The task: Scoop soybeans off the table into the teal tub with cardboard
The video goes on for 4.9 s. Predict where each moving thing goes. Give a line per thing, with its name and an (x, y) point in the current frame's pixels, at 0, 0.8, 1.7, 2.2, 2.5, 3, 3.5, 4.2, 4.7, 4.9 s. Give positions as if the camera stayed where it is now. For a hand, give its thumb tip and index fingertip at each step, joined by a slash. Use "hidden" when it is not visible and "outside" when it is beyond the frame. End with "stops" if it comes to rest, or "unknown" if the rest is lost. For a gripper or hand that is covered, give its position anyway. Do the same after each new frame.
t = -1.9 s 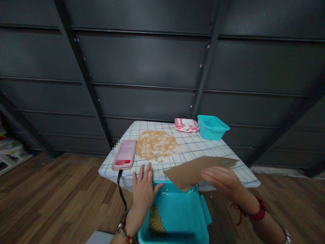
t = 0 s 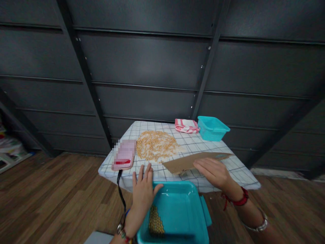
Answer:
right hand: (202, 169)/(194, 166) (199, 172)/(190, 168) (209, 174)/(198, 171) (202, 179)/(191, 173) (206, 175)/(194, 171) (204, 168)/(195, 165) (196, 168)/(188, 164) (195, 168)/(187, 165) (209, 179)/(193, 172) (209, 171)/(196, 168)

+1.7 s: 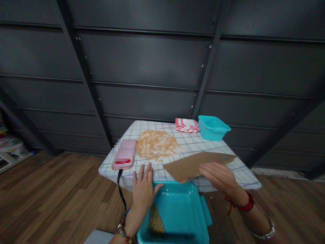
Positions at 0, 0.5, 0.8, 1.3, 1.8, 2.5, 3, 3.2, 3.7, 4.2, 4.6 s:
brown cardboard sheet: (197, 165) (194, 167) (195, 166) (198, 160) (192, 161) (190, 160) (196, 166) (198, 163) (197, 162) (194, 161) (194, 170)
right hand: (210, 174)/(199, 171) (202, 180)/(192, 173) (206, 176)/(195, 172) (205, 168)/(195, 165) (197, 168)/(189, 165) (196, 168)/(188, 165) (209, 179)/(194, 172) (210, 171)/(197, 168) (205, 169)/(195, 166) (205, 167)/(195, 165) (206, 183)/(195, 178)

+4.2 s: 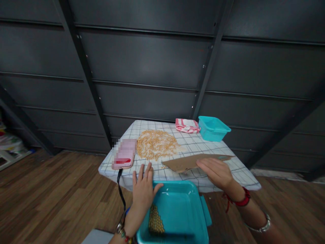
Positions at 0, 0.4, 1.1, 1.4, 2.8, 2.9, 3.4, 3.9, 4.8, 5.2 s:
brown cardboard sheet: (196, 162) (195, 171) (203, 163) (192, 151) (190, 160) (192, 160) (192, 161) (203, 165) (203, 168) (203, 168)
right hand: (206, 168)/(196, 165) (208, 183)/(196, 179) (215, 170)/(203, 165) (196, 155)/(188, 152) (198, 167)/(188, 165) (200, 166)/(191, 163) (200, 165)/(191, 163) (214, 172)/(203, 168) (214, 177)/(202, 173) (214, 178)/(203, 176)

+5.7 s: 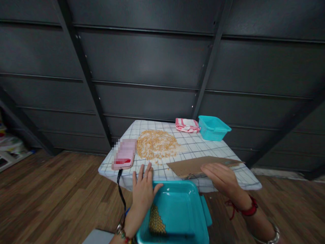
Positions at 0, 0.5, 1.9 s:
right hand: (210, 173)/(200, 171) (215, 184)/(202, 180) (204, 172)/(195, 170)

